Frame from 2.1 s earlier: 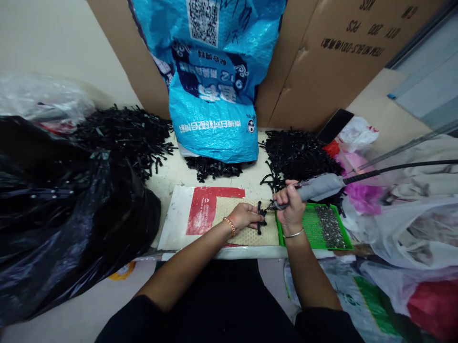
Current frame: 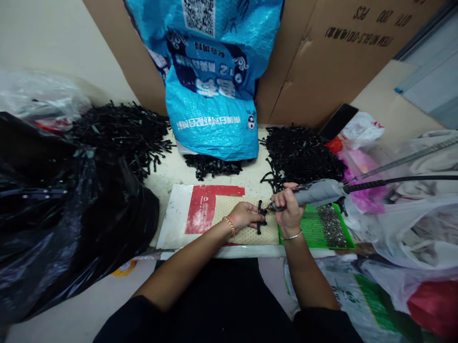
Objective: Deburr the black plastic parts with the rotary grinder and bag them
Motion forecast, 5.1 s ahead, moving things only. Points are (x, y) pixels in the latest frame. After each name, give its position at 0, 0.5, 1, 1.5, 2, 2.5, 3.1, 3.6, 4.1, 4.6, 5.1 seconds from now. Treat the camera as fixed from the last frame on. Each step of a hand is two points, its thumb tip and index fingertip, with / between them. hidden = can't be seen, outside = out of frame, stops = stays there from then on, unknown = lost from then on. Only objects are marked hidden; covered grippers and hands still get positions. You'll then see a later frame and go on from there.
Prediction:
grey corded rotary tool: (309, 194) (309, 196) (298, 189) (351, 193) (333, 189) (330, 188) (313, 205) (310, 204) (311, 204) (310, 206) (303, 206)
right hand: (288, 189)/(286, 187) (287, 190)/(286, 188) (275, 188)/(276, 189) (325, 184)/(324, 180) (315, 183)/(315, 182) (311, 183)/(312, 183) (290, 200)/(288, 197) (288, 199)/(286, 196) (288, 199)/(287, 196) (287, 200)/(285, 197) (279, 203)/(279, 200)

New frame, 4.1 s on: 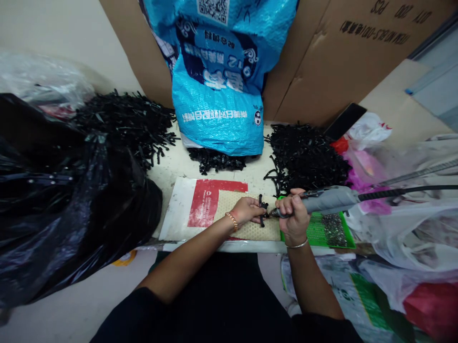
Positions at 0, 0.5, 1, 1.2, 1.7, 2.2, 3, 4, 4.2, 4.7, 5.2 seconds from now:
grey corded rotary tool: (318, 202) (316, 203) (309, 204) (305, 199) (340, 207) (341, 189) (346, 190) (311, 195) stops
right hand: (294, 196)/(292, 193) (293, 197)/(291, 194) (285, 199)/(284, 196) (280, 198)/(279, 197) (311, 198)/(308, 191) (321, 182)/(321, 181) (328, 182)/(330, 177) (288, 188)/(288, 186) stops

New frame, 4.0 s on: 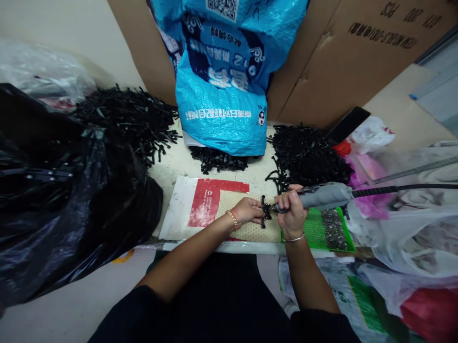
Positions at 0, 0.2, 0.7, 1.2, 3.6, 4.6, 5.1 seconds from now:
black plastic bag of parts: (72, 192) (72, 192) (72, 192) (72, 192) (74, 194) (4, 214) (36, 204)
left hand: (269, 217)/(269, 211) (268, 216)/(269, 211) (269, 217)/(269, 211) (270, 216)/(269, 211) outside unknown

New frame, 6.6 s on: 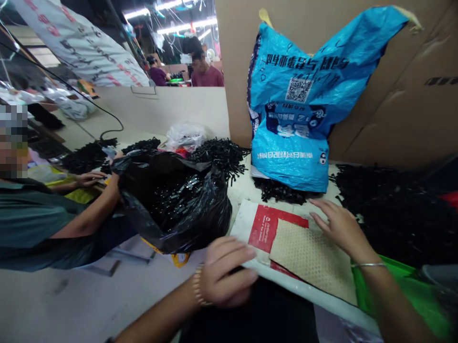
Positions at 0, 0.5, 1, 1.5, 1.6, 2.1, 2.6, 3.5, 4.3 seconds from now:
curved black plastic strip: hidden hidden hidden (275, 220) (273, 222) (270, 232) (285, 230) (288, 228) (275, 233)
short black plastic strip: hidden hidden (343, 217) (320, 228) (317, 233) (282, 232) (289, 230) (291, 227) (270, 225)
right hand: (313, 214)/(309, 202) (337, 226)/(336, 221) (341, 218)/(337, 212) (320, 229)/(319, 217) (315, 234)/(315, 226) (289, 248)/(283, 236) (292, 247)/(287, 236) (294, 247)/(289, 233) (283, 222)/(280, 215)

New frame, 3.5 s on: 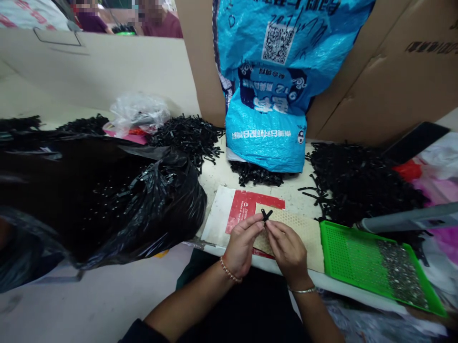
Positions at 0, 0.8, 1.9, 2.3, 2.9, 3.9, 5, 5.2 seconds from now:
curved black plastic strip: (266, 216) (252, 223) (254, 251) (270, 256) (264, 256) (265, 256) (266, 252) (265, 251)
short black plastic strip: (268, 214) (247, 215) (256, 237) (261, 240) (268, 244) (271, 246) (271, 239) (270, 238)
black plastic cross-shaped part: hidden hidden (258, 225) (274, 231) (285, 216) (273, 227) stops
left hand: (264, 223)/(261, 215) (246, 214)/(250, 217) (253, 235)/(257, 238) (278, 248)/(278, 246) (267, 248)/(272, 242) (270, 243)/(272, 247) (272, 238)/(272, 241) (272, 236)/(271, 240)
right hand: (271, 234)/(266, 222) (260, 209)/(257, 202) (274, 229)/(262, 219) (281, 233)/(282, 226) (284, 222)/(289, 211) (276, 228)/(277, 220) (277, 233)/(279, 219) (276, 233)/(278, 218)

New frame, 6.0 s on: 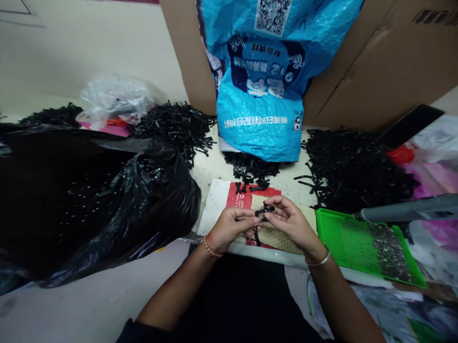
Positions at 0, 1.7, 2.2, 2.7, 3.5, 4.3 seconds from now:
grey corded rotary tool: (411, 210) (411, 210) (411, 210) (421, 219) (408, 211) (436, 216)
black plastic cross-shaped part: (265, 210) (270, 226) (295, 232) (312, 225) stops
left hand: (264, 221)/(261, 217) (273, 221)/(268, 223) (302, 234)/(295, 233) (323, 227)/(312, 224) stops
right hand: (266, 215)/(268, 205) (277, 279)/(279, 256) (298, 249)/(298, 234) (380, 218)/(402, 201) (378, 200)/(376, 199) (399, 203)/(396, 197)

